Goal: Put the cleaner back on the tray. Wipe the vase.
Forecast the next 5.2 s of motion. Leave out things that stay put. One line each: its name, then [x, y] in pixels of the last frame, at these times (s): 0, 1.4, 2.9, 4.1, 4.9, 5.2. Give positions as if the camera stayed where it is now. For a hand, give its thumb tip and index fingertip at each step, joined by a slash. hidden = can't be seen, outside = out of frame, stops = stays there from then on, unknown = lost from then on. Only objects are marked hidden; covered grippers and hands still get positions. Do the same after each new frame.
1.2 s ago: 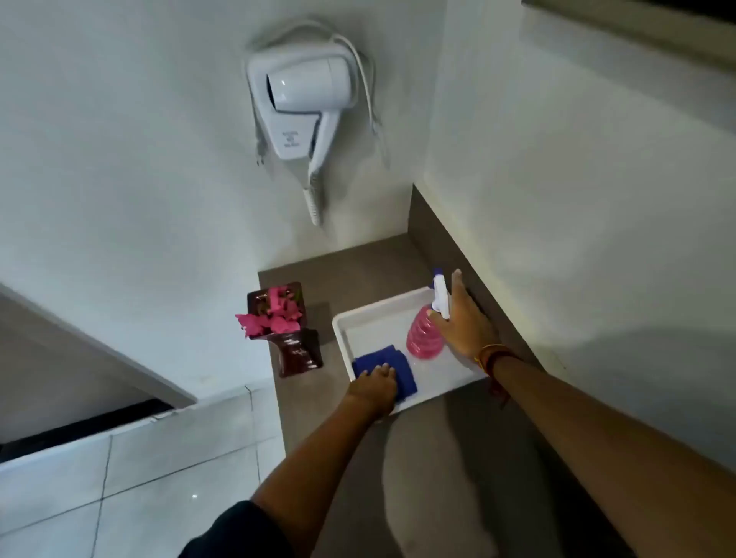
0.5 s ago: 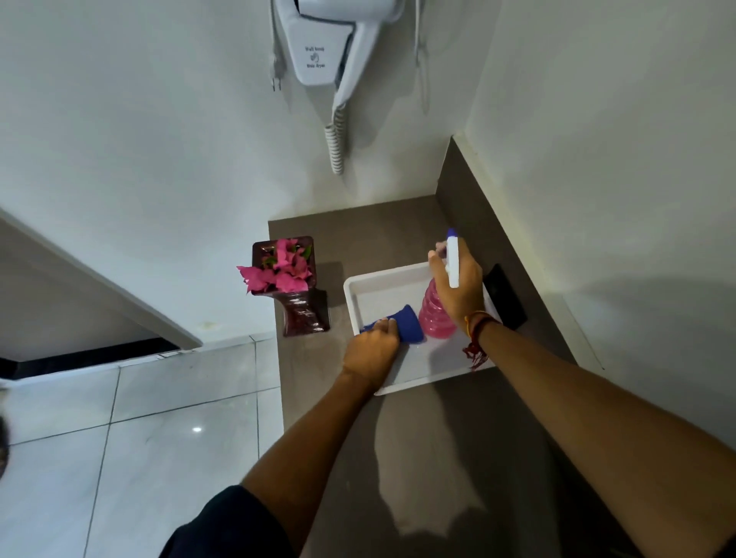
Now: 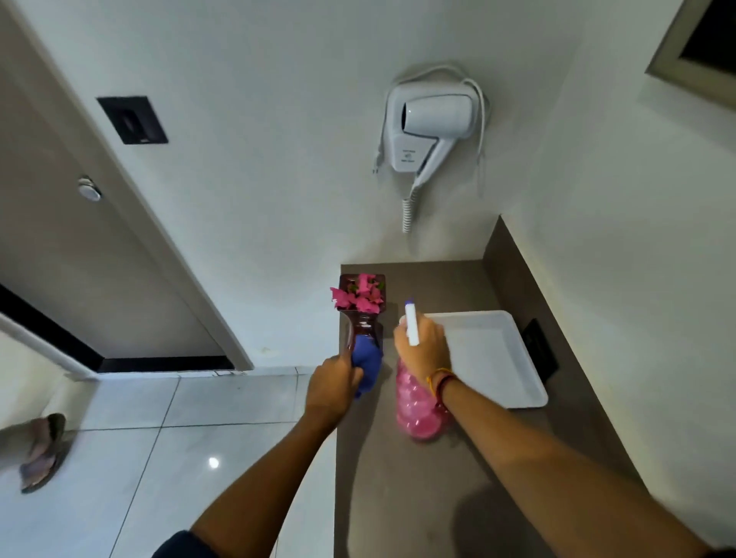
blue rag: [366, 361] [382, 349] [362, 323] [354, 339] [373, 365] [369, 349]
pink spray bottle: [419, 389] [497, 338] [481, 352] stops
left hand: [352, 366]/[354, 365] [367, 365]/[368, 354] [377, 333]/[346, 320] [371, 350]/[340, 331] [396, 373]/[382, 348] [370, 359]/[369, 360]
right hand: [402, 325]/[405, 334] [482, 307]/[494, 300] [374, 315]/[381, 273] [374, 316]/[383, 278] [375, 313]/[383, 270] [375, 313]/[383, 269]

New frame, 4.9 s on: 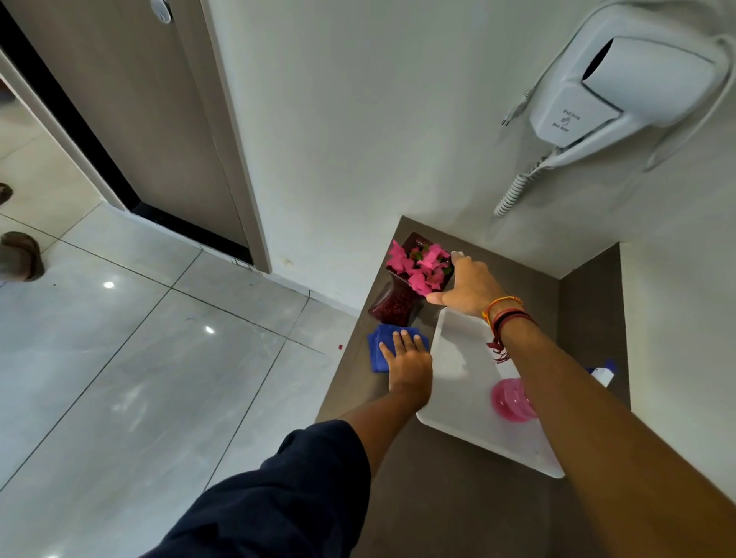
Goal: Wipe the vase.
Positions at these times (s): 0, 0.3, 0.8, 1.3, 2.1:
blue rag: [393, 345] [398, 330] [388, 313] [370, 315] [352, 327]
left hand: [414, 366]/[411, 332] [394, 341]/[392, 340] [400, 328]/[385, 299] [362, 322]/[361, 323] [371, 343]/[369, 324]

